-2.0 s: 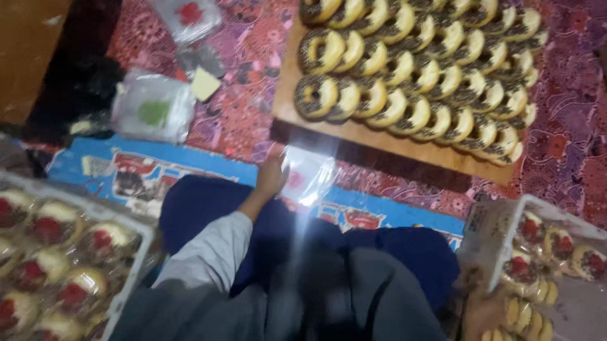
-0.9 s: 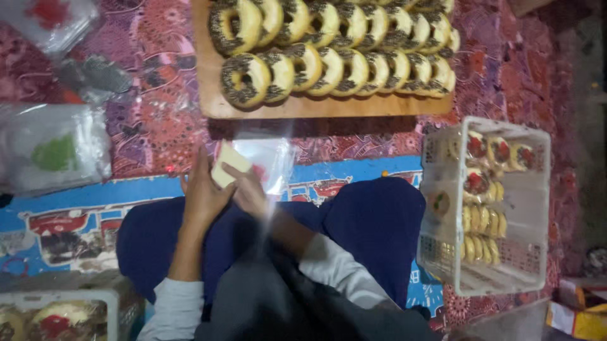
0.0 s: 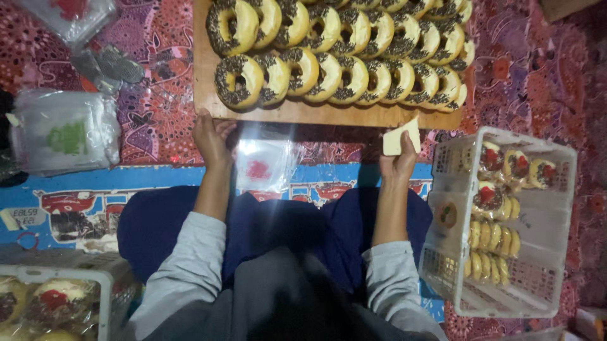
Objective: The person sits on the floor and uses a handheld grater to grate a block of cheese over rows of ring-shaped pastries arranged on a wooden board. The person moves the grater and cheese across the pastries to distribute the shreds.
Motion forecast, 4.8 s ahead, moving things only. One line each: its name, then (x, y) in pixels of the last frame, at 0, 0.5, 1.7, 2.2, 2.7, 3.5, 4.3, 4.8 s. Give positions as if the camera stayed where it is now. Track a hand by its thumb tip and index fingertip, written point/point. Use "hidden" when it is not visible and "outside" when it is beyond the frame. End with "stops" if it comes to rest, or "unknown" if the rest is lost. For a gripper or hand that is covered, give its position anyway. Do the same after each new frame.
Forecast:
pale yellow cheese block: (400, 139) (332, 163) (441, 191) (429, 60) (450, 16) (351, 119) (256, 76) (257, 68)
handheld metal grater: (119, 67) (119, 67) (42, 26) outside outside (217, 139) (243, 76) (245, 74)
left hand: (202, 110)/(215, 110) (171, 112)/(173, 115) (105, 64)/(111, 68) (118, 46)/(125, 53) (141, 40)/(126, 28) (249, 132)/(252, 124) (285, 104)/(287, 103) (288, 107)/(290, 108)
right hand: (407, 135)/(406, 126) (332, 159)/(326, 154) (449, 171)/(442, 160) (417, 88)/(406, 76) (376, 99)/(394, 69) (328, 84)/(328, 77) (270, 59)/(291, 35) (270, 53)/(285, 31)

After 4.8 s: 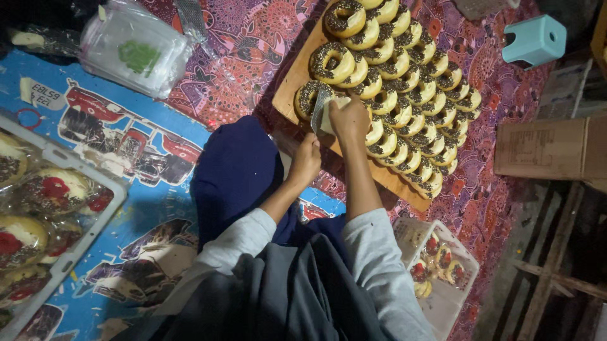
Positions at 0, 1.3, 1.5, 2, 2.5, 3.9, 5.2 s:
pale yellow cheese block: (334, 114) (346, 123) (344, 115) (367, 117) (347, 128) (362, 127) (383, 147)
handheld metal grater: (320, 110) (332, 116) (328, 118) (315, 164) (332, 120) (348, 124) (366, 138)
left hand: (317, 142)/(317, 143) (325, 144)/(327, 147) (320, 150)/(322, 152) (300, 192)/(303, 196) (322, 150)/(324, 154) (338, 150)/(340, 153) (354, 164)/(353, 167)
right hand: (332, 101)/(349, 93) (345, 111)/(363, 109) (345, 103)/(358, 104) (367, 107)/(368, 107) (345, 119)/(362, 116) (365, 117)/(380, 116) (384, 141)/(398, 139)

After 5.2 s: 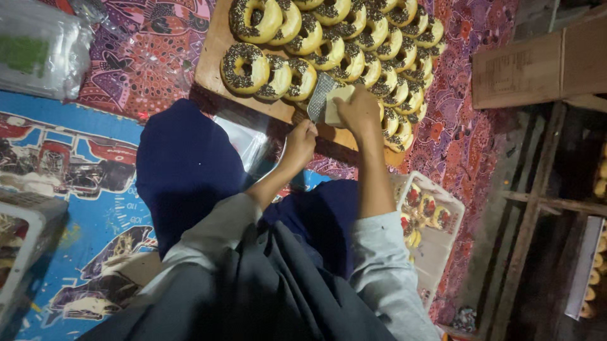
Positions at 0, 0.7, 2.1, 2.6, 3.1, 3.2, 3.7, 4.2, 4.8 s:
pale yellow cheese block: (338, 105) (329, 85) (331, 94) (366, 91) (373, 124) (375, 123) (381, 135) (378, 138) (358, 111)
handheld metal grater: (320, 99) (311, 110) (311, 122) (258, 121) (119, 23) (120, 8) (134, 0) (306, 93) (343, 111)
left hand: (311, 130)/(312, 133) (304, 140)/(305, 140) (302, 149)/(303, 150) (245, 160)/(246, 160) (139, 67)/(143, 70) (142, 60)/(138, 55) (124, 34)/(117, 16) (287, 131)/(293, 131) (335, 141)/(335, 142)
right hand: (336, 98)/(353, 93) (327, 77)/(342, 75) (332, 84)/(345, 84) (370, 84)/(362, 81) (379, 121)/(374, 118) (381, 123)/(375, 120) (388, 137)/(378, 132) (381, 130)/(378, 128) (358, 106)/(372, 109)

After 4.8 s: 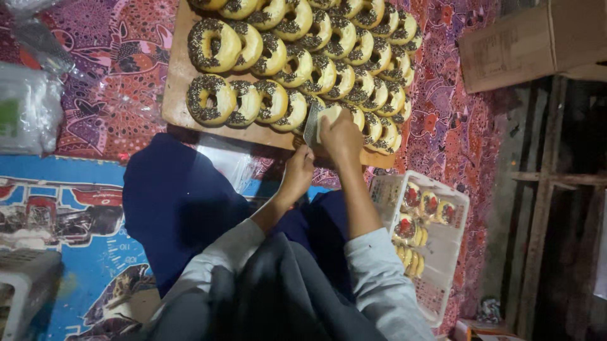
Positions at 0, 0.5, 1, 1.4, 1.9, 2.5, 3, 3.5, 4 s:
pale yellow cheese block: (327, 121) (323, 114) (341, 116) (324, 124) (321, 114) (343, 128) (338, 119) (360, 122) (339, 121)
handheld metal grater: (313, 123) (307, 134) (305, 159) (311, 128) (308, 160) (328, 125) (324, 138) (325, 157) (325, 131)
left hand: (310, 155)/(310, 155) (302, 167)/(303, 166) (294, 191)/(296, 190) (308, 157)/(310, 159) (298, 186)/(301, 187) (322, 155)/(323, 156) (317, 168)/(319, 168) (316, 182)/(316, 182) (323, 158)/(322, 158)
right hand: (325, 117)/(341, 117) (320, 109)/(336, 108) (339, 110)/(341, 111) (320, 119)/(335, 116) (320, 109)/(331, 108) (341, 123)/(356, 123) (336, 114)/(351, 114) (359, 115)/(361, 119) (338, 118)/(352, 118)

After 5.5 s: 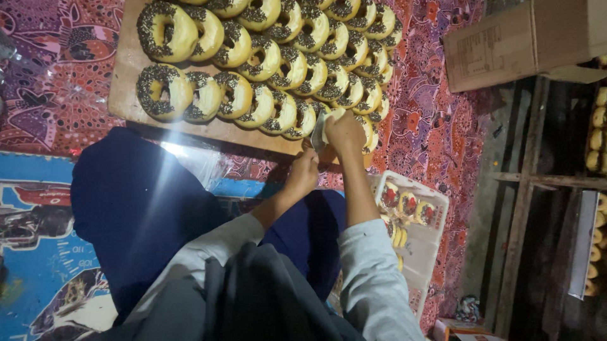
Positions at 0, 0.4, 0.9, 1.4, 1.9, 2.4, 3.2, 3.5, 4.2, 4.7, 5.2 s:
pale yellow cheese block: (332, 123) (333, 123) (371, 140) (353, 134) (350, 125) (384, 141) (371, 130) (393, 137) (388, 140) (384, 141) (394, 147)
handheld metal grater: (320, 131) (315, 169) (331, 159) (340, 136) (333, 162) (356, 147) (355, 159) (363, 180) (376, 145) (377, 188) (370, 160)
left hand: (314, 160)/(315, 159) (300, 195)/(302, 195) (318, 189)/(320, 191) (334, 166)/(335, 165) (325, 189)/(325, 190) (348, 174)/(347, 176) (348, 186)/(348, 185) (351, 207)/(350, 210) (370, 169)/(369, 168) (363, 208)/(362, 209) (361, 182)/(360, 182)
right hand: (332, 117)/(347, 118) (331, 115)/(343, 115) (373, 130)/(369, 130) (353, 128)/(366, 125) (350, 121)/(361, 120) (383, 134)/(389, 131) (371, 124)/(380, 128) (394, 130)/(390, 132) (390, 133)/(396, 133) (387, 132)/(392, 135) (397, 140)/(394, 143)

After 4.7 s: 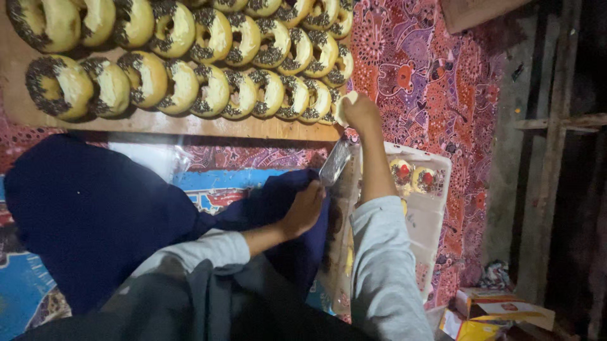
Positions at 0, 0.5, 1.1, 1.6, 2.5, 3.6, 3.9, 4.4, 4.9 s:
pale yellow cheese block: (345, 107) (356, 112) (342, 110) (328, 77) (79, 19) (115, 20) (118, 9) (144, 9) (145, 27)
handheld metal grater: (335, 163) (326, 132) (328, 137) (224, 130) (72, 37) (97, 25) (106, 28) (111, 80) (139, 29)
left hand: (320, 187)/(321, 187) (318, 158)/(318, 157) (322, 165)/(322, 158) (215, 171)/(220, 174) (96, 80)/(100, 82) (115, 70)/(121, 74) (125, 66)/(130, 68) (121, 121)/(128, 119) (152, 73)/(157, 72)
right hand: (345, 97)/(355, 98) (356, 104)/(356, 108) (341, 101)/(351, 101) (324, 67)/(320, 67) (58, 7)/outside (97, 5)/outside outside outside/(157, 2) (126, 9)/(158, 11)

